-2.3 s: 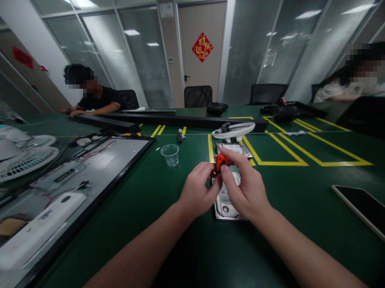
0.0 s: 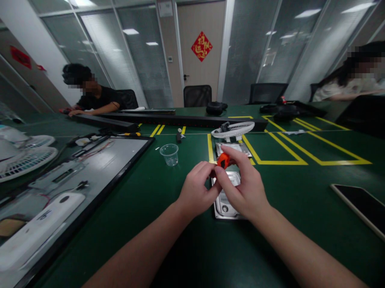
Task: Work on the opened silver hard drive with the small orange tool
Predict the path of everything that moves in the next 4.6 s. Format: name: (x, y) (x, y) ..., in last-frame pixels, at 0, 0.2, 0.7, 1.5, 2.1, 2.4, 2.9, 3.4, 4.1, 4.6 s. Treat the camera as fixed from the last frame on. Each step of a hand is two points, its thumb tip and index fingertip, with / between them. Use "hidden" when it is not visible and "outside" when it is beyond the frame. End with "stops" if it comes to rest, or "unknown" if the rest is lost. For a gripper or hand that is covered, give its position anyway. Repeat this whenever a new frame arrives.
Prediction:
left hand: (220, 177)/(220, 178) (221, 176)/(220, 176) (220, 176)/(221, 176) (220, 176)/(220, 174) (220, 175)/(221, 175) (220, 177)/(220, 175) (215, 174)/(218, 166) (212, 166)/(214, 172) (219, 178)/(218, 170) (220, 177)/(220, 171)

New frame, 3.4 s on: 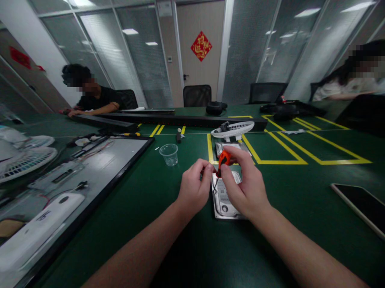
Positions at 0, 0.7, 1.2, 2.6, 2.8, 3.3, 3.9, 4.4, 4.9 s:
left hand: (211, 166)/(214, 172) (219, 178)/(218, 170) (220, 176)/(219, 171) (219, 176)/(218, 171) (219, 175)/(219, 173) stops

